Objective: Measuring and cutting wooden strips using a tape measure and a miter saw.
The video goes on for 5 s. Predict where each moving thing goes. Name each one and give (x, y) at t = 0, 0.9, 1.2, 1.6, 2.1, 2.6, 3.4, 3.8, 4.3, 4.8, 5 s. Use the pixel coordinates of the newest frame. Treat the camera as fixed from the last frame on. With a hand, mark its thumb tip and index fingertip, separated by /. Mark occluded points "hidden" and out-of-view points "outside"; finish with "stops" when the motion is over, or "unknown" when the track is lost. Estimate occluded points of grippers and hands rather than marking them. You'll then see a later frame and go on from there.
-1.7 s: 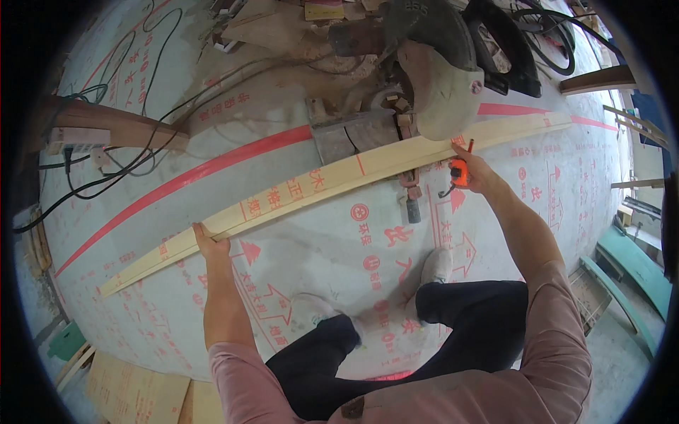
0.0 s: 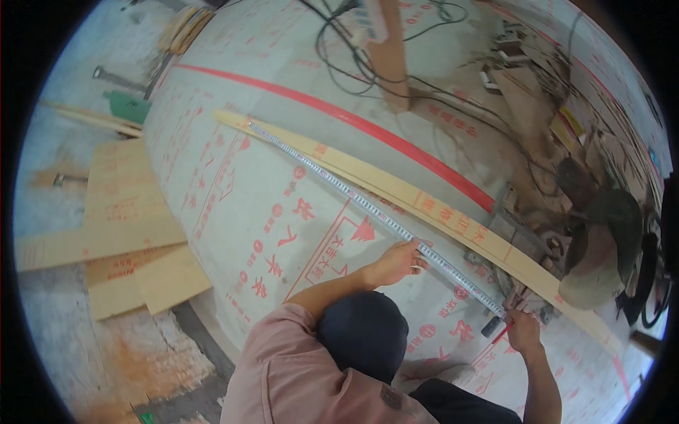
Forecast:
long wooden strips with red print: (424, 206) (424, 206) (424, 206) (424, 206) (475, 234) (478, 242) (473, 250) (476, 257) (486, 265) (480, 257) (479, 255)
orange tape measure: (516, 321) (523, 288) (543, 299) (541, 298) (545, 294) (540, 296) (544, 311) (542, 311) (554, 325) stops
red pencil: (502, 332) (513, 302) (528, 311) (527, 310) (527, 299) (527, 294) (531, 310) (531, 305) (548, 319) (548, 322) (545, 324)
left hand: (413, 238)/(423, 245) (287, 174)/(290, 176) (341, 163)/(341, 166) (338, 168)/(337, 171) (414, 213)/(417, 190) (428, 222)/(450, 210) (451, 270)/(482, 265) (506, 321)/(521, 310) (500, 288)/(522, 275) (501, 275)/(516, 269) (495, 277)/(511, 267)
right hand: (513, 322)/(513, 322) (518, 289)/(522, 288) (537, 296)/(539, 295) (536, 296)/(539, 296) (538, 283)/(543, 279) (534, 285)/(541, 282) (534, 303)/(545, 301) (536, 302)/(543, 301) (551, 316)/(558, 315) stops

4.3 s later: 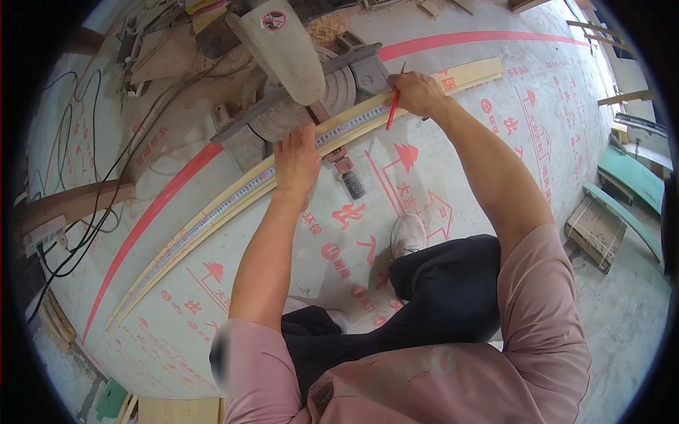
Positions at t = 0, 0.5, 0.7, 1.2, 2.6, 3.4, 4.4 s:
long wooden strips with red print: (271, 174) (260, 177) (258, 177) (270, 186) (216, 226) (201, 239) (228, 217)
orange tape measure: (408, 100) (413, 99) (411, 100) (389, 115) (370, 119) (376, 135) (401, 124)
red pencil: (394, 106) (397, 107) (399, 111) (376, 126) (376, 135) (383, 150) (401, 144)
left hand: (317, 157)/(309, 128) (300, 153)/(301, 132) (298, 161)/(295, 138) (275, 189)/(271, 172) (234, 225)/(227, 203) (165, 291)/(166, 276) (186, 280)/(189, 276)
right hand: (390, 102)/(399, 90) (391, 104)/(395, 89) (394, 103)/(396, 95) (379, 117)/(381, 108) (363, 120)/(366, 118) (367, 141)/(370, 141) (369, 128)/(374, 127)

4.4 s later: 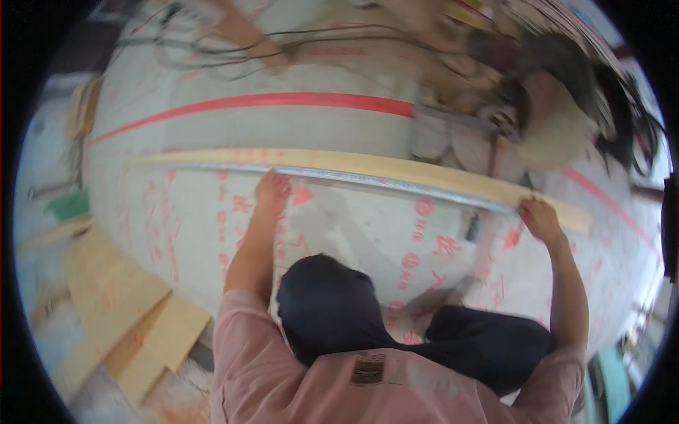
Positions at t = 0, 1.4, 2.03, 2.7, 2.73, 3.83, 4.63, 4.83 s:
long wooden strips with red print: (350, 165) (431, 179) (431, 178) (433, 177) (432, 177) stops
red pencil: (520, 227) (523, 185) (516, 183) (513, 187) stops
left hand: (255, 182)/(259, 180) (497, 226)/(507, 206) (496, 228)/(509, 207) (498, 226)/(507, 211) stops
right hand: (510, 199)/(512, 200) (503, 182)/(502, 179) (495, 184)/(493, 185) (493, 186)/(491, 184) (493, 186)/(492, 184) (487, 185)/(486, 183) stops

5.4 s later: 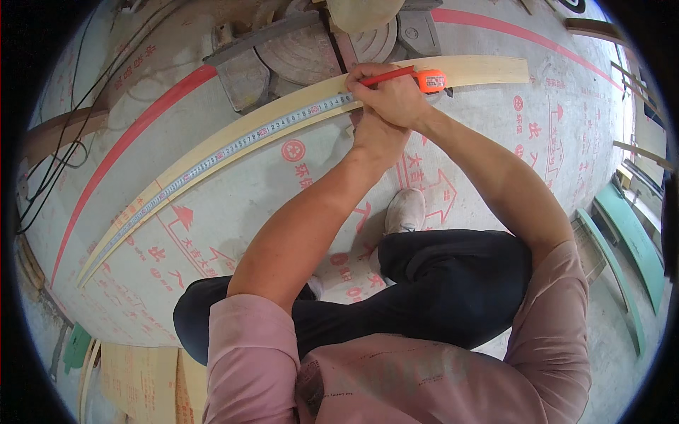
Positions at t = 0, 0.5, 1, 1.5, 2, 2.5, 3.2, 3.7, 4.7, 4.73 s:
long wooden strips with red print: (271, 122) (270, 122) (271, 122) (270, 123) (248, 132) (248, 132) (248, 132) (248, 132) (208, 88) (208, 88)
orange tape measure: (430, 81) (430, 81) (430, 81) (430, 81) (405, 84) (442, 122) (450, 157) (457, 143) (453, 147) (453, 147)
red pencil: (387, 75) (387, 75) (389, 73) (390, 72) (423, 100) (458, 132) (457, 168) (432, 153) (417, 149) (417, 149)
left hand: (402, 125)/(403, 105) (402, 126)/(405, 107) (401, 124)/(407, 104) (402, 126)/(408, 103) (370, 118)/(383, 96) (207, 212)/(206, 189) (346, 52)/(339, 28) (328, 199)/(341, 184) (174, 108)/(157, 136) (173, 106)/(156, 135)
right hand: (352, 86)/(353, 84) (351, 86)/(353, 83) (352, 84)/(353, 82) (353, 82)/(352, 78) (410, 96)/(401, 76) (445, 130)/(438, 112) (448, 162)/(444, 153) (428, 146)/(424, 142) (456, 26)/(450, 34) (454, 25)/(449, 35)

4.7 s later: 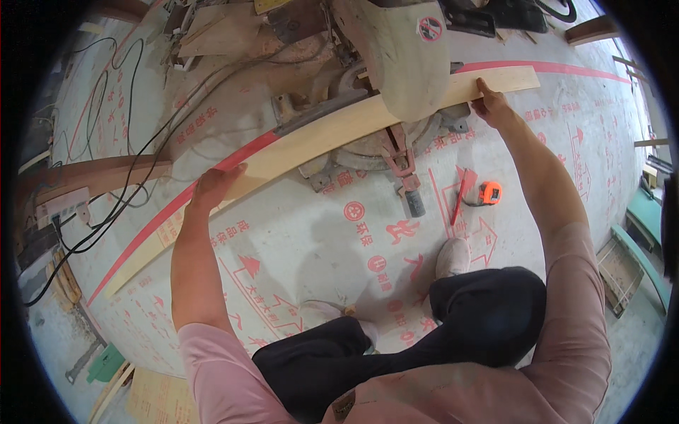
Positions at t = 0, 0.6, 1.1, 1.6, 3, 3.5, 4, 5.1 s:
long wooden strips with red print: (281, 156) (282, 148) (267, 157) (256, 161) (237, 173) (228, 179) stops
miter saw head with blade guard and handle: (405, 45) (405, 45) (405, 45) (391, 7) (413, 86) (416, 84) stops
left hand: (243, 167)/(226, 190) (241, 165)/(225, 169) (334, 142)/(353, 111) (338, 138)/(351, 114) (339, 132)/(343, 100) (309, 137)/(292, 134) stops
right hand: (474, 75)/(472, 85) (470, 73)/(470, 90) (472, 76)/(474, 95) outside (492, 68)/(496, 50) (493, 69)/(496, 48) (489, 64)/(493, 47) (490, 62)/(494, 48)

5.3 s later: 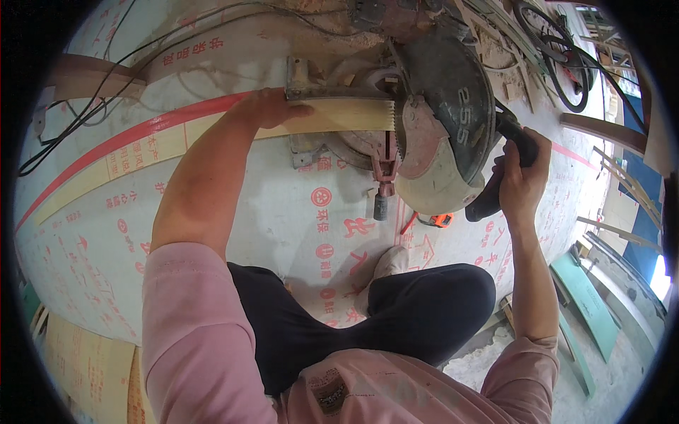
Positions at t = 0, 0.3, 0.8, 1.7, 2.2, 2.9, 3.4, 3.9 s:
long wooden strips with red print: (217, 129) (216, 129) (233, 124) (239, 125) (237, 125) (239, 126) (233, 122) (230, 124)
miter saw head with blade guard and handle: (450, 122) (451, 120) (448, 119) (446, 118) (443, 117) (432, 122) (476, 87) (433, 57)
left hand: (317, 112)/(293, 101) (309, 112)/(292, 94) (349, 122)/(366, 108) (352, 123)/(364, 110) (352, 125)/(365, 111) (348, 125)/(363, 111) (340, 121)/(360, 106) (250, 136)/(249, 94)
right hand: (512, 141)/(520, 131) (512, 142)/(521, 132) (514, 143)/(524, 133) (547, 143)/(520, 127) (540, 153)/(515, 133) (507, 176)/(490, 155) (550, 53)/(535, 54) (514, 76)/(500, 77)

